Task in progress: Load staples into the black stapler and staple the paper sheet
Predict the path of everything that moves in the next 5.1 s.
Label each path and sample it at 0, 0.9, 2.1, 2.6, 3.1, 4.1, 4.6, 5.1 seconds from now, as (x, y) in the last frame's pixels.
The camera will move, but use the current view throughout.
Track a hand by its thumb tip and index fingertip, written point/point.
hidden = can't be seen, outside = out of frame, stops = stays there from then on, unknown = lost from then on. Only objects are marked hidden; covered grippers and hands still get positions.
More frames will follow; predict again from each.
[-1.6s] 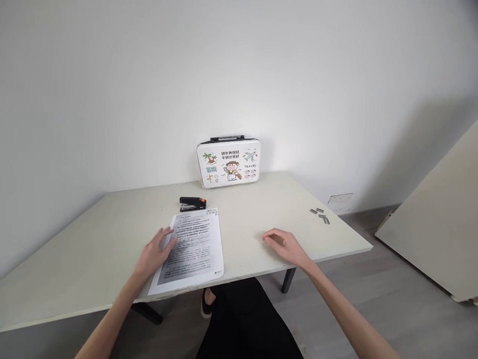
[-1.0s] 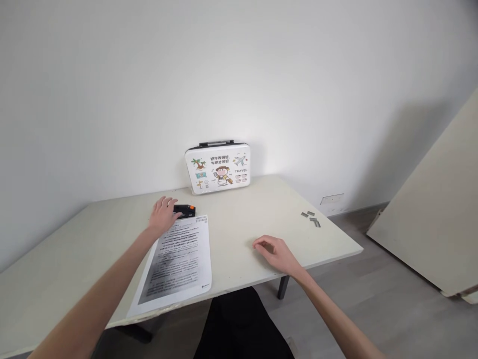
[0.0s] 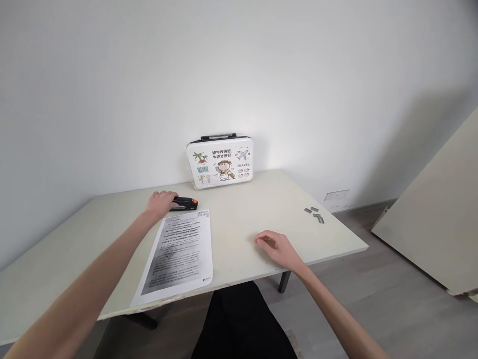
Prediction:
black stapler with orange button: (184, 203) (258, 236) (255, 238) (255, 236) (255, 242) stops
bunch of staple strips: (314, 213) (314, 213) (314, 213) (314, 213) (314, 213) (196, 203) (188, 206) (188, 206)
left hand: (178, 201)/(178, 199) (251, 236)/(250, 231) (236, 242)/(234, 243) (216, 249)/(213, 231) (170, 247)/(173, 233) (168, 252)/(171, 238) (168, 252)/(172, 239) (203, 252)/(206, 243)
right hand: (259, 239)/(255, 243) (272, 223)/(264, 228) (258, 241)/(258, 230) (257, 240)/(257, 227) (307, 222)/(321, 211) (194, 208)/(195, 208) (226, 201)/(227, 202) (265, 225)/(259, 230)

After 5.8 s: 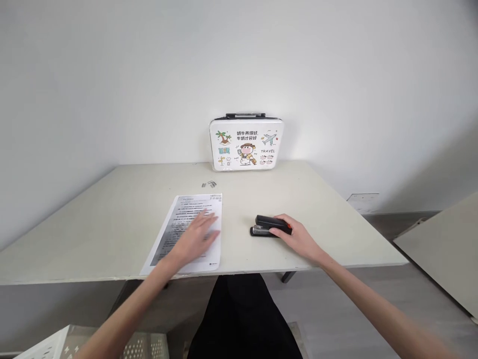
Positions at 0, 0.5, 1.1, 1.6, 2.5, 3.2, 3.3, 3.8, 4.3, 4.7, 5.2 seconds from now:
black stapler with orange button: (270, 226) (229, 192) (213, 190) (213, 190) (229, 181) (263, 227) stops
left hand: (219, 232)/(219, 218) (188, 236)/(190, 222) (187, 235)/(191, 223) (190, 230)/(196, 219) (221, 183)/(226, 178) (258, 236)/(258, 209) (249, 233)/(244, 209) (236, 230)/(235, 214) (255, 228)/(252, 226) (232, 225)/(230, 217) (208, 185)/(206, 180)
right hand: (272, 228)/(271, 223) (228, 194)/(230, 190) (240, 193)/(240, 193) (265, 234)/(260, 235) (267, 225)/(261, 230) (282, 215)/(271, 219) (284, 215)/(274, 217) (289, 213)/(279, 212) (283, 215)/(278, 213) (269, 230)/(270, 219) (270, 229)/(271, 221)

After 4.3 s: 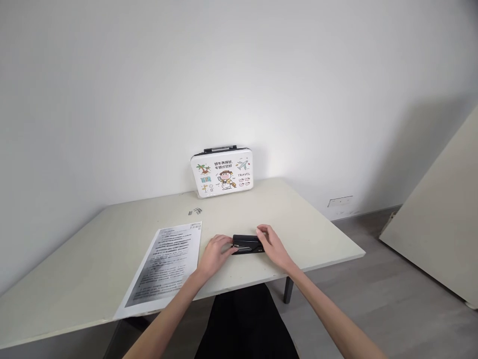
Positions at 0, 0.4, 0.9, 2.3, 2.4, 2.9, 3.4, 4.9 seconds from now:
single staple strip: hidden hidden hidden hidden hidden (185, 214) (196, 210) (229, 246)
left hand: (238, 247)/(236, 246) (217, 248)/(216, 241) (197, 214)/(195, 209) (186, 216)/(184, 213) (188, 216)/(186, 214) (187, 216)/(184, 215) (197, 208)/(197, 211) (230, 247)/(228, 248)
right hand: (259, 232)/(257, 230) (250, 247)/(250, 237) (251, 246)/(252, 239) stops

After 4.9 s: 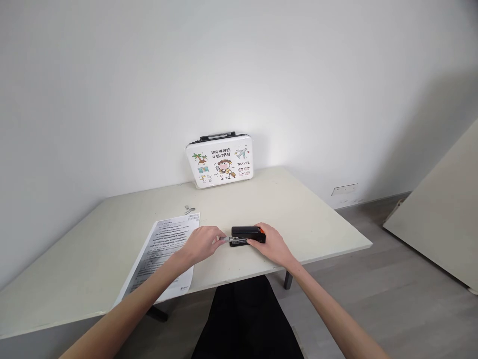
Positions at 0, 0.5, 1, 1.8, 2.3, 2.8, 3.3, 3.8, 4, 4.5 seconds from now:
black stapler with orange button: (247, 235) (247, 238) (248, 241) (243, 246) (243, 247) (244, 247) (244, 246) (247, 246) stops
printed paper sheet: (164, 255) (164, 255) (164, 255) (169, 264) (194, 274) (191, 290) (195, 299) (209, 307) (212, 306) (216, 304)
left hand: (226, 240)/(225, 241) (224, 249)/(220, 250) (237, 249)/(235, 236) (179, 303)/(186, 275) (201, 264)/(204, 246) (205, 248)/(207, 236) (210, 237)/(207, 237) (217, 244)/(216, 242) (218, 247)/(219, 245) (221, 249)/(220, 247)
right hand: (251, 239)/(252, 232) (250, 237)/(249, 231) (249, 241)/(249, 235) (230, 219)/(233, 232) (227, 219)/(230, 232) (227, 220)/(231, 232) stops

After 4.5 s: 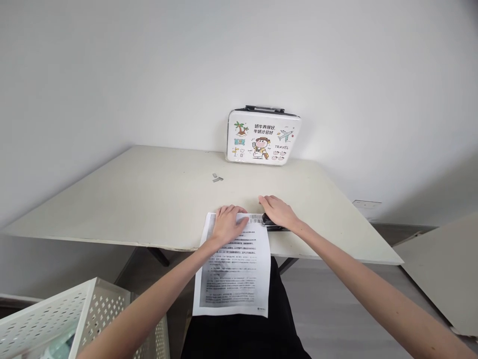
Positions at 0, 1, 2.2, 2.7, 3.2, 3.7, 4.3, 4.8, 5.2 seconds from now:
black stapler with orange button: (276, 223) (276, 222) (275, 223) (275, 223) (278, 220) (277, 219) (277, 222) (290, 219) (293, 215)
printed paper sheet: (234, 262) (235, 262) (234, 262) (234, 262) (232, 265) (233, 267) (233, 255) (246, 240) (262, 240)
left hand: (247, 218)/(246, 216) (246, 219)/(246, 216) (246, 219)/(246, 216) (246, 219)/(247, 216) (246, 219)/(246, 215) (244, 219)/(245, 216) (237, 210)/(238, 208) (225, 222)/(227, 214) (216, 251)/(224, 225)
right hand: (261, 196)/(260, 207) (262, 196)/(260, 207) (260, 201)/(258, 209) (260, 202)/(257, 209) (259, 205)/(258, 207) (256, 205)/(255, 208) (277, 226)/(277, 220) (291, 223)/(291, 220) (293, 219)/(292, 216)

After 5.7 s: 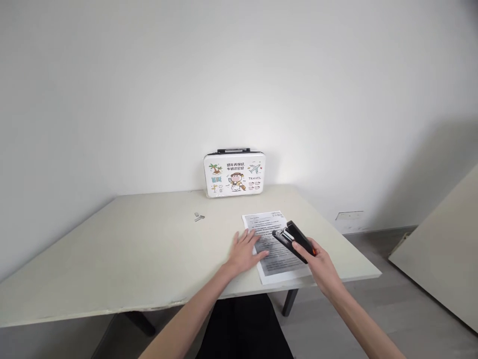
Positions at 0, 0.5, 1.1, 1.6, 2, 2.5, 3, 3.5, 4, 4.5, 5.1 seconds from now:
black stapler with orange button: (294, 241) (304, 236) (318, 232) (249, 248) (238, 252) (240, 252) (238, 253) (238, 258) (228, 272) (228, 270) (233, 267)
printed paper sheet: (273, 244) (292, 236) stops
left hand: (269, 252)/(262, 236) (216, 238)/(220, 236) (200, 240)/(203, 242) (203, 252)/(207, 255) (203, 252)/(207, 254) (204, 251)/(207, 254) (198, 245)/(205, 250) (195, 247)/(211, 248) (209, 249)/(219, 245) (210, 246)/(218, 243) (213, 262)/(219, 247)
right hand: (295, 242)/(293, 238) (303, 237)/(306, 236) (315, 233)/(321, 232) (249, 252)/(251, 249) (251, 246)/(244, 245) (256, 243)/(251, 246) (251, 250)/(248, 249) (251, 264)/(245, 256) (240, 280)/(227, 285) (242, 281)/(228, 288) (256, 272)/(236, 271)

